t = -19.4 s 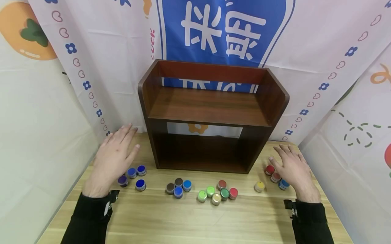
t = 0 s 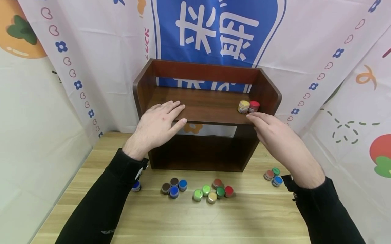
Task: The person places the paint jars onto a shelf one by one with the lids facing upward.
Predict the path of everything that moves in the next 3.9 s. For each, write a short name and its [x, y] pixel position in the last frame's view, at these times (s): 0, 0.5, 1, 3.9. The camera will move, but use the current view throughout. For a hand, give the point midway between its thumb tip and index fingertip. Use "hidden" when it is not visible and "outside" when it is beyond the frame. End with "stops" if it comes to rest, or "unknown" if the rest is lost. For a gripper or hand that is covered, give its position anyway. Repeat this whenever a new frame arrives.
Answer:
right hand: [245, 124] [258, 134] [266, 143] [271, 178]

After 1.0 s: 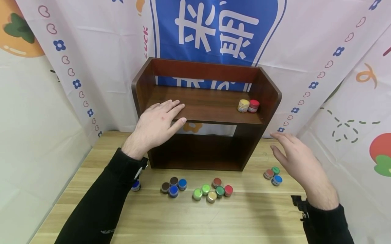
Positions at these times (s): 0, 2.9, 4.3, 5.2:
blue-lidded paint jar: [277, 180] [277, 180] [280, 166] [276, 147]
right hand: [265, 142] [270, 178] [274, 164] [271, 146]

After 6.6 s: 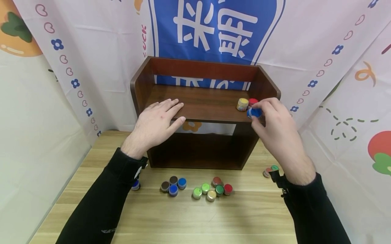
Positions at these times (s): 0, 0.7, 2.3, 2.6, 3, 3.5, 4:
blue-lidded paint jar: [254, 113] [243, 100] [234, 101] stops
right hand: [248, 113] [236, 100] [226, 100] [227, 99] [231, 101] [239, 110] [247, 121]

